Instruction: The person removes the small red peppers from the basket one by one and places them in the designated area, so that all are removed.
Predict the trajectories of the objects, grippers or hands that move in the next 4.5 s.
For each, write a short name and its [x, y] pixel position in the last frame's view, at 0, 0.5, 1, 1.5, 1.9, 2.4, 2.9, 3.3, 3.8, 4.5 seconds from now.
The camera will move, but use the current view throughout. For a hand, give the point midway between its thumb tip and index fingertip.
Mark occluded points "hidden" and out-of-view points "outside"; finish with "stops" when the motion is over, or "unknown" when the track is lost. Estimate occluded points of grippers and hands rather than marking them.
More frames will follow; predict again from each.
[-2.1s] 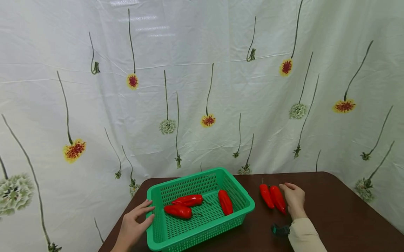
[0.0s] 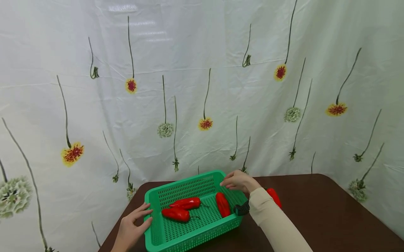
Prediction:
red chili pepper: [223, 204] [223, 204] [223, 204] [221, 201] [218, 203] [216, 204] [214, 206] [211, 205] [206, 200] [206, 187]
right hand: [214, 181] [209, 185] [207, 188] [208, 187] [207, 193] [205, 200] [206, 203] [202, 202] [194, 194] [193, 179]

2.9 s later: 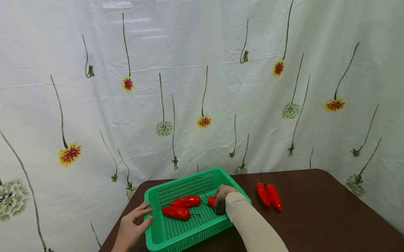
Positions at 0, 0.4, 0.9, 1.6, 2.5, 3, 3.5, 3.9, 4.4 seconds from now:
red chili pepper: [214, 203] [211, 202] [205, 198] [206, 185] [220, 180] [223, 181] [230, 183] [235, 185] [243, 184]
right hand: [206, 201] [202, 199] [194, 192] [193, 177] [209, 168] [213, 170] [220, 171] [227, 172] [234, 172]

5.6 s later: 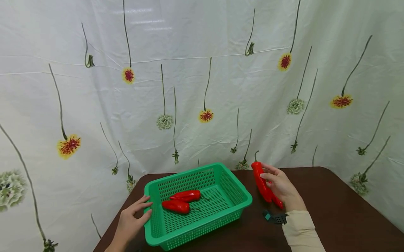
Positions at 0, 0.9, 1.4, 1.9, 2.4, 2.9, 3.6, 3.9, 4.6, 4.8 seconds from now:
red chili pepper: [261, 181] [275, 184] [278, 186] [281, 188] [283, 191] [286, 193] stops
right hand: [252, 167] [266, 174] [269, 176] [272, 179] [274, 182] [276, 184] [277, 187] stops

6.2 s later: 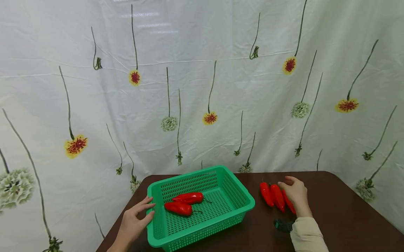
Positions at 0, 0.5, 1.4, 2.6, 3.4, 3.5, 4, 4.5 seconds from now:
right hand: [273, 179] [262, 174] [249, 169] [218, 170] [203, 175] [202, 176] [197, 180] [195, 183]

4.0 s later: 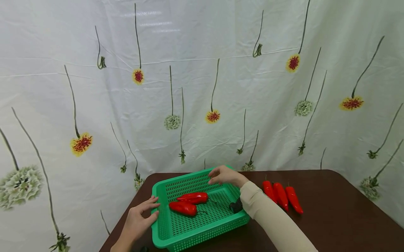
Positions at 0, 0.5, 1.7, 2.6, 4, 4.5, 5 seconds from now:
right hand: [201, 179] [198, 181] [193, 188] [194, 193] [193, 201] stops

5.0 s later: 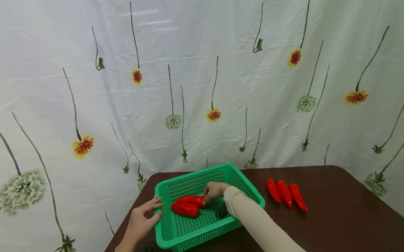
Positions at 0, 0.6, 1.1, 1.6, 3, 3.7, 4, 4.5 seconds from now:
red chili pepper: [192, 200] [190, 201] [188, 199] [185, 194] [181, 177] [181, 171] [183, 169] [187, 167]
right hand: [195, 201] [195, 201] [193, 198] [190, 195] [185, 179] [185, 176] [188, 174] [191, 173]

